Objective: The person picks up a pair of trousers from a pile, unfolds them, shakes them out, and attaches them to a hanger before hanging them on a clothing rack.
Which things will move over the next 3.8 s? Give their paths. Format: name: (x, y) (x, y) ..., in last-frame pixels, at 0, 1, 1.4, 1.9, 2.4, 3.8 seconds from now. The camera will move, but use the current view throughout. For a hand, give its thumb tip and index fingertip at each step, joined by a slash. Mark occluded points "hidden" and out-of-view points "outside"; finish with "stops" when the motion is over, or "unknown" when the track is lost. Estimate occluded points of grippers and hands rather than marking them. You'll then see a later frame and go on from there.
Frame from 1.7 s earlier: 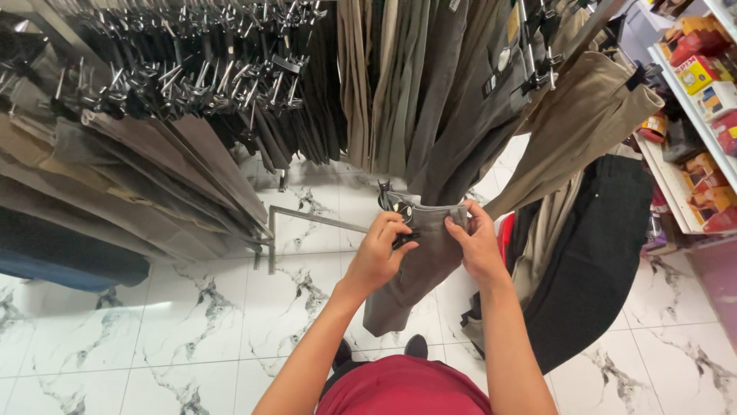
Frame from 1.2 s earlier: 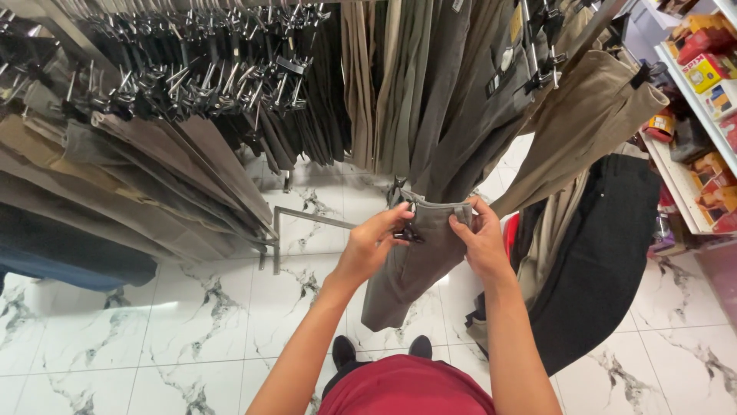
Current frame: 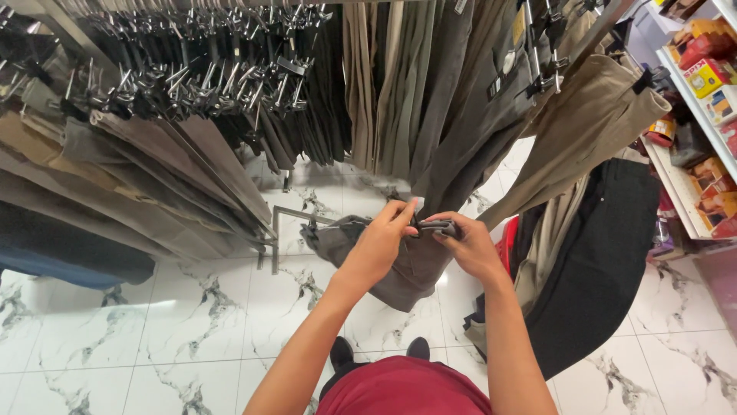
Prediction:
dark grey trousers: (405, 267) (406, 270) (406, 267) (398, 256) (403, 246) (386, 252)
metal clip hanger: (366, 224) (357, 226) (355, 227) (386, 213) (410, 207) (419, 206)
left hand: (412, 230)/(416, 206) (412, 223)/(410, 214) (413, 224)/(409, 215) (324, 220)/(297, 191) (322, 216)/(320, 211) (364, 214)/(359, 213)
right hand: (432, 234)/(426, 219) (420, 235)/(418, 225) (420, 231)/(422, 219) (461, 221)/(467, 211) (500, 219)/(506, 212) (442, 239)/(447, 231)

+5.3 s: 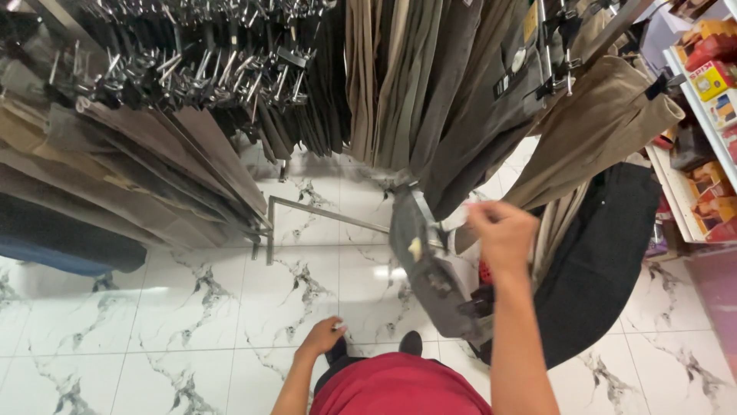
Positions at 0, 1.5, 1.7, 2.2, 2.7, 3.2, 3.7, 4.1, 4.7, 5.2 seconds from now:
dark grey trousers: (428, 271) (414, 257) (429, 238) (430, 229) (407, 238) (396, 237) (399, 235) (397, 243) (435, 233) (446, 238)
metal clip hanger: (440, 248) (420, 227) (478, 217) (473, 210) (422, 212) (427, 208) (421, 215) (423, 224) (477, 212) (494, 218)
left hand: (346, 327)/(343, 323) (317, 364)/(322, 365) (304, 358)/(310, 358) (307, 337)/(312, 337) (344, 244)/(328, 224) (367, 206)/(361, 197) (371, 217)/(359, 219) (373, 236)/(369, 240) (344, 308)/(335, 284) (304, 378)/(291, 364)
right hand: (467, 207)/(468, 211) (448, 195)/(449, 198) (501, 182)/(503, 186) (503, 179)/(504, 183) (437, 196)/(439, 192) (454, 183)/(453, 181) (459, 191)/(461, 201) (451, 186)/(456, 189) (492, 181)/(495, 173) (509, 184)/(512, 175)

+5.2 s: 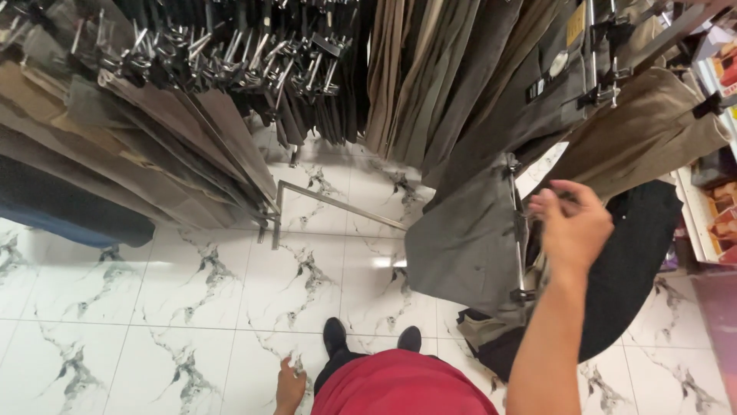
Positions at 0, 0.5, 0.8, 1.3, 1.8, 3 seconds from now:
dark grey trousers: (466, 244) (462, 245) (436, 254) (446, 264) (455, 258) (442, 248)
metal clip hanger: (518, 228) (525, 229) (462, 238) (462, 241) (473, 240) (465, 206)
left hand: (304, 367)/(292, 351) (319, 364)/(321, 358) (320, 349)/(323, 347) (322, 334)/(326, 332) (326, 311)/(329, 305) (414, 227)/(399, 214)
right hand: (538, 195)/(542, 186) (546, 198)/(552, 191) (510, 201)/(512, 195) (499, 206)/(505, 195) (487, 204)/(491, 194) (501, 165)/(502, 160)

